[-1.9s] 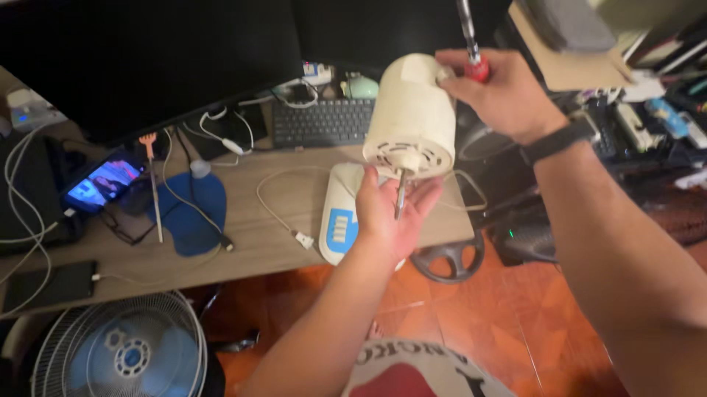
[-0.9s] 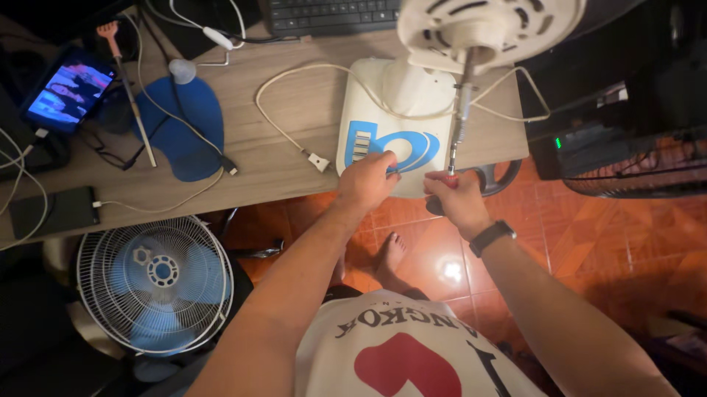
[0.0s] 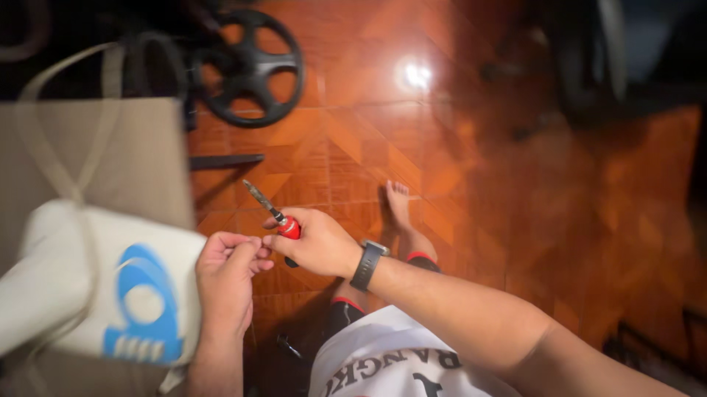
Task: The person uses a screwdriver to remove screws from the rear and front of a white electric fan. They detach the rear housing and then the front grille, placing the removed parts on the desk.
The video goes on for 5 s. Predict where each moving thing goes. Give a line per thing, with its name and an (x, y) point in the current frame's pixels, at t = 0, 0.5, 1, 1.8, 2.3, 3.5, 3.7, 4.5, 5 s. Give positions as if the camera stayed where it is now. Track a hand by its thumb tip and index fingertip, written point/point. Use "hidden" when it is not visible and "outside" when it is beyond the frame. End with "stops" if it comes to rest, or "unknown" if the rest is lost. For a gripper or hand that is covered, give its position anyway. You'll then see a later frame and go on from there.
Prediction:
red and black screwdriver: (287, 226) (404, 198) (408, 198) (397, 206) (381, 223) (428, 190) (432, 190) (350, 204) (376, 213)
black office chair with gray cushion: (630, 55) (630, 55) (630, 55) (630, 55) (630, 55) (630, 55) (630, 55) (641, 85) (615, 135)
left hand: (252, 240)/(249, 240) (364, 214)/(366, 213) (378, 203)/(379, 202) (371, 208)/(371, 210) (341, 197)/(345, 196) (384, 191)/(384, 194) (392, 185)/(396, 187) (332, 169)/(340, 190) (363, 183)/(367, 203)
right hand: (271, 241)/(269, 228) (393, 200)/(392, 201) (400, 197)/(400, 198) (391, 211)/(389, 209) (382, 228)/(384, 228) (428, 191)/(425, 191) (431, 191)/(429, 192) (544, 87)/(580, 56) (589, 211)/(602, 201)

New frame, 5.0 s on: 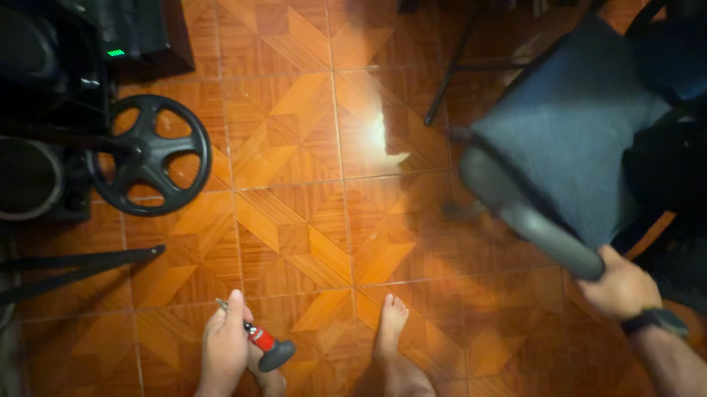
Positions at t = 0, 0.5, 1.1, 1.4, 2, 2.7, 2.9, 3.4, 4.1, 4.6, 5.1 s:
red and black screwdriver: (260, 337) (280, 325) (270, 307) (244, 355) (245, 322) (287, 285) (287, 271) (230, 359) outside outside hidden
black office chair with gray cushion: (591, 165) (604, 235) (630, 244) (630, 244) (630, 244) (630, 244) (630, 244) (630, 244) hidden hidden hidden
left hand: (234, 295)/(247, 322) (254, 279)/(266, 307) (231, 279)/(254, 299) (200, 332)/(224, 348) (204, 304)/(226, 320) (264, 268)/(260, 273) (260, 260)/(275, 269) (191, 357)/(221, 357) outside outside outside
right hand: (578, 278)/(593, 260) (610, 387)/(612, 354) (415, 296)/(415, 254) (346, 330)/(341, 290) (391, 189)/(398, 166) (409, 211)/(410, 197) (405, 219)/(406, 205) (298, 326)/(271, 299) outside outside outside

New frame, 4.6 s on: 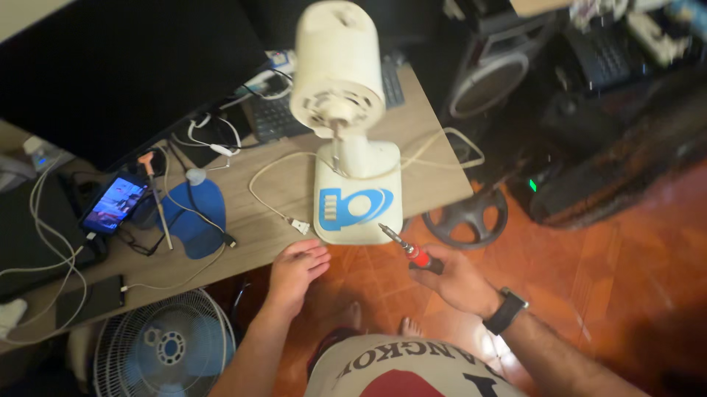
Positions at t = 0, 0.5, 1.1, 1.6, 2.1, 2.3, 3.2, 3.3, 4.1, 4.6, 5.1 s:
red and black screwdriver: (416, 256) (395, 221) (400, 206) (380, 201) (351, 223) (356, 223) (348, 229) (348, 228) (344, 226) (333, 223) (336, 227)
left hand: (314, 253)/(318, 245) (296, 212)/(300, 202) (293, 208)/(295, 199) (257, 210)/(250, 200) (250, 209)/(250, 205) (240, 204)/(239, 193) (259, 206)/(261, 206) (256, 210)/(259, 206) (256, 211)/(259, 199) (258, 205)/(261, 197) (255, 204)/(259, 197)
right hand: (415, 278)/(413, 266) (370, 240)/(371, 224) (376, 220)/(380, 212) (358, 222)/(361, 211) (331, 246)/(333, 236) (335, 247)/(337, 235) (329, 251)/(330, 241) (328, 247)/(330, 238) (325, 248)/(326, 238) stops

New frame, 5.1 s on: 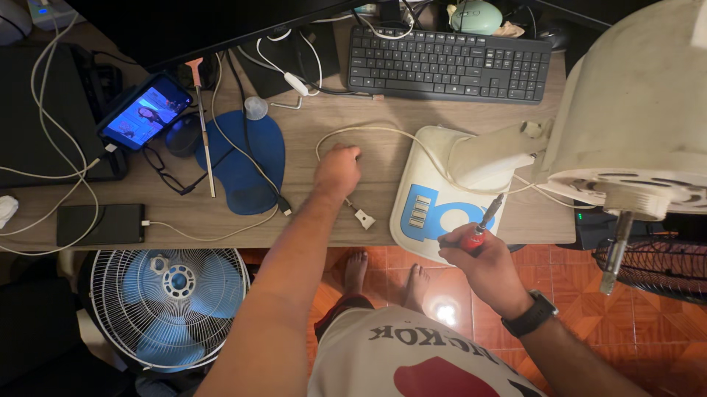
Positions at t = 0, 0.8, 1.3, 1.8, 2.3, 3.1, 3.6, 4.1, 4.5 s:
white electric fan body: (550, 149) (550, 149) (550, 149) (550, 149) outside outside outside outside outside
red and black screwdriver: (475, 237) (473, 241) (468, 234) (477, 241) (672, 299) outside outside outside outside
left hand: (355, 163)/(359, 155) (292, 121)/(292, 127) (302, 126)/(305, 123) (306, 194)/(307, 183) outside outside outside outside outside
right hand: (448, 254)/(450, 243) (445, 259)/(447, 251) (437, 251)/(437, 245) (454, 257)/(457, 250) (647, 326)/(649, 309) outside outside outside outside

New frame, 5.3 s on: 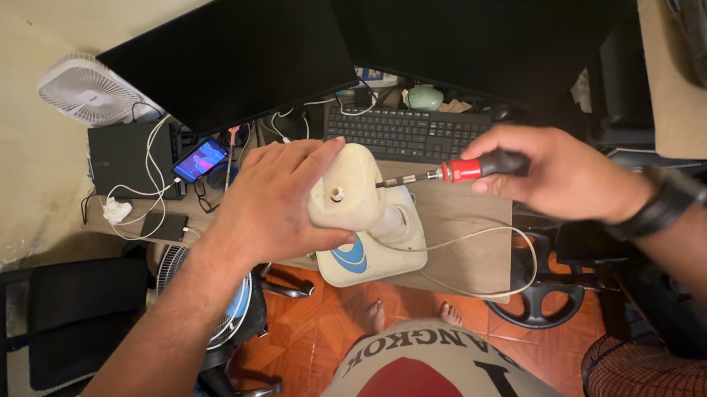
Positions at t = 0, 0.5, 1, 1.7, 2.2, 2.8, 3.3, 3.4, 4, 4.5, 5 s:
red and black screwdriver: (461, 170) (464, 177) (465, 179) (467, 137) (457, 165) (443, 167) (453, 172) (452, 175) (456, 176) (457, 173) (446, 183)
left hand: (347, 241)/(338, 141) (350, 240)/(344, 143) (351, 240)/(342, 145) (341, 239)/(324, 148) (345, 241)/(325, 145) (343, 243)/(328, 149) (343, 245)/(334, 148) (342, 244)/(332, 148) (346, 241)/(333, 150) (351, 238)/(341, 148) (345, 237)/(337, 155)
right hand: (481, 184)/(467, 160) (484, 166)/(473, 176) (477, 201)/(459, 175) (472, 164)/(454, 136) (476, 186)/(452, 159) (455, 181)/(442, 165) (457, 186)/(442, 173) (459, 187)/(448, 174) (469, 180)/(454, 174) (468, 194)/(448, 166) (448, 183)/(445, 182)

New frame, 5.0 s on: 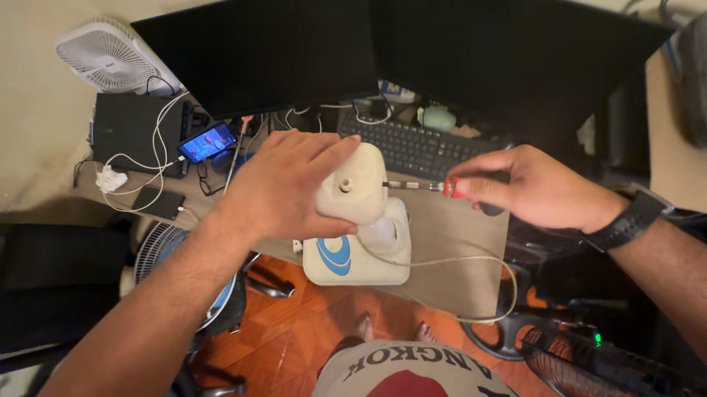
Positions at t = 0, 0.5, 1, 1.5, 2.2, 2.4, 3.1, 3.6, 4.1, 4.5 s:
white electric fan body: (362, 210) (317, 232) (377, 254) (415, 258) (390, 268) (390, 268) (450, 210) (452, 207) (433, 213) (414, 217)
red and black screwdriver: (455, 187) (478, 220) (469, 195) (479, 193) (479, 190) (494, 228) (435, 179) (438, 177) (434, 177) (429, 180)
left hand: (347, 229)/(353, 140) (361, 242)/(376, 147) (403, 249)/(416, 158) (396, 247)/(343, 173) (407, 273)/(396, 281) (425, 288)/(413, 281) (424, 223)/(386, 165) (427, 221)/(389, 170) (416, 222)/(382, 169) (416, 223)/(382, 172)
right hand: (459, 186)/(453, 187) (428, 202)/(436, 222) (451, 211)/(448, 194) (463, 211)/(456, 191) (475, 204)/(468, 188) (468, 168)/(461, 174) (449, 186)/(437, 175) (455, 179)/(440, 175) (446, 181)/(441, 175) (435, 194)/(432, 179)

